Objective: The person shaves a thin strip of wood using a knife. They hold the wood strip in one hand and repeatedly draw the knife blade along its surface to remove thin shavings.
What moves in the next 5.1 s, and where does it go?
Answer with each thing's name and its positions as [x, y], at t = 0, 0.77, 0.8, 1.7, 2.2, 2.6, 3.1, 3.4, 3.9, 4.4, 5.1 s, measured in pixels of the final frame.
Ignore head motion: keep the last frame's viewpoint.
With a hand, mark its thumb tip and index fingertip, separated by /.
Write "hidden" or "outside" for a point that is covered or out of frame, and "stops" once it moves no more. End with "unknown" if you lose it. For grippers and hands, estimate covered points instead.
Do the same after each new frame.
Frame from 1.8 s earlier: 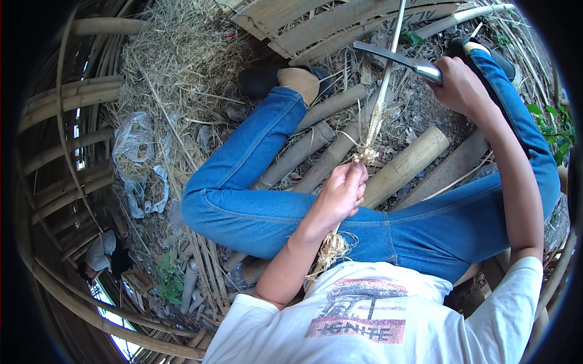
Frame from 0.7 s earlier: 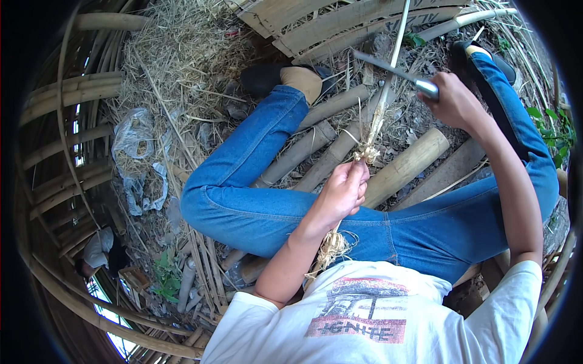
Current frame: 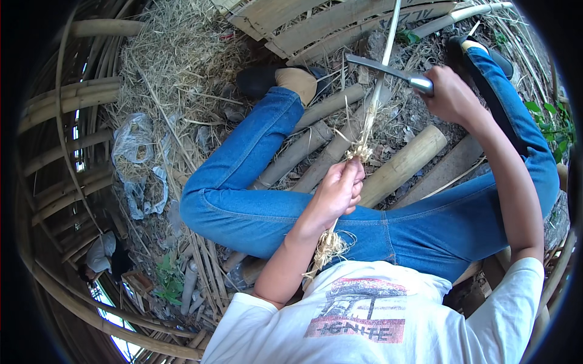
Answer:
metal knife: [401, 76] [404, 62] [402, 64] [409, 37] [403, 56] [401, 55] [404, 67] [404, 67] [424, 49] [407, 54] [401, 61]
right hand: [426, 88]/[427, 81] [423, 82]/[424, 78] [421, 85]/[421, 82] [431, 58]/[435, 56] [420, 66]/[428, 64] [414, 68]/[423, 69] [417, 78]/[431, 76] [418, 83]/[428, 77] [438, 66]/[446, 63] [431, 68]/[433, 64] [429, 72]/[427, 68]

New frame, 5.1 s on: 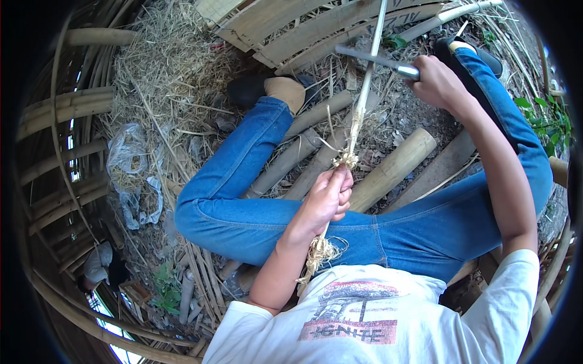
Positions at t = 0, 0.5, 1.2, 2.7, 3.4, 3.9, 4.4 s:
metal knife: [390, 65] [406, 41] [408, 37] [406, 41] [409, 35] [408, 40] [403, 49]
right hand: [418, 74]/[416, 71] [429, 58]/[429, 54] [423, 50]/[427, 50] [415, 52]/[424, 55] [421, 51]/[424, 52] [419, 50]/[426, 53] [413, 63]/[419, 65]

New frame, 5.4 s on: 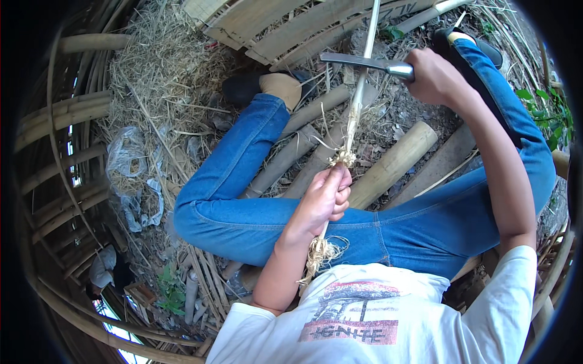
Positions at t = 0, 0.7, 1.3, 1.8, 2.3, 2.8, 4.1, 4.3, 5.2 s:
metal knife: [379, 65] [379, 59] [389, 47] [377, 84] [378, 83] [392, 50] [389, 58] [397, 40] [404, 23]
right hand: [409, 80]/[412, 76] [408, 80]/[418, 79] [413, 68]/[420, 62] [408, 96]/[418, 84] [405, 93]/[415, 86] [410, 69]/[424, 62] [412, 66]/[413, 62] [412, 57]/[418, 56] [412, 38]/[420, 39]

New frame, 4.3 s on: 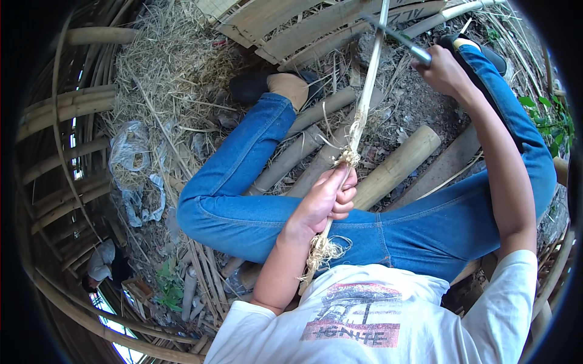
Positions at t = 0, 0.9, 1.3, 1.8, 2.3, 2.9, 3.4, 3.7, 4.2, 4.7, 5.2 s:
metal knife: [405, 43] [413, 26] [412, 32] [411, 27] [419, 30] [408, 26] [412, 26] [415, 20] [394, 49] [394, 92] [402, 93]
right hand: [420, 60]/[426, 60] [421, 42]/[428, 43] [418, 46]/[425, 47] [419, 42]/[429, 44] [422, 43]/[429, 44] [418, 45]/[423, 42] [421, 41]/[427, 41] [422, 39]/[429, 39] [405, 64]/[413, 56] [414, 97]/[422, 91] [418, 97]/[428, 91]

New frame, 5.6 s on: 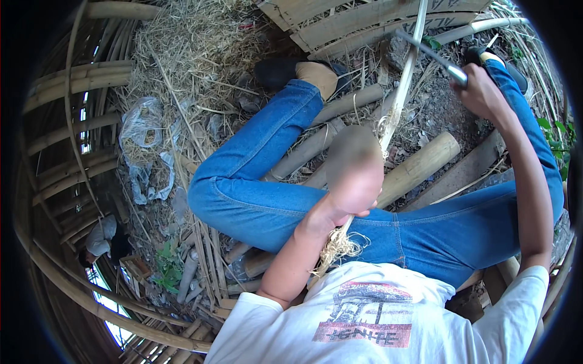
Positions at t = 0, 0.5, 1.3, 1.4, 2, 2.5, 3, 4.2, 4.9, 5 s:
metal knife: [442, 62] [424, 91] [436, 63] [429, 75] [424, 79] [409, 76] [428, 67] [421, 63] [438, 34] [432, 46]
right hand: [456, 87]/[463, 88] [449, 101]/[449, 98] [447, 81]/[457, 80] [443, 93]/[451, 90] [445, 90]/[450, 88] [439, 96]/[443, 79] [440, 88]/[449, 91] [459, 81]/[460, 74] [464, 61]/[465, 53] [463, 61]/[464, 55]

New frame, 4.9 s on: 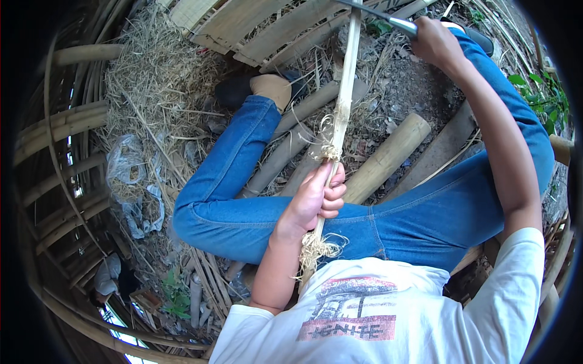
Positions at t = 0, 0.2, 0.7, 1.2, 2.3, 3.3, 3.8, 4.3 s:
metal knife: [384, 17] [381, 31] [376, 36] [379, 25] [386, 24] [355, 74] [355, 74] [359, 59]
right hand: [417, 37]/[417, 29] [416, 38]/[417, 32] [408, 51]/[408, 46] [411, 45]/[410, 38] [413, 46]/[412, 40] [393, 81]/[395, 76] [390, 82]/[394, 76] [392, 70]/[396, 65]

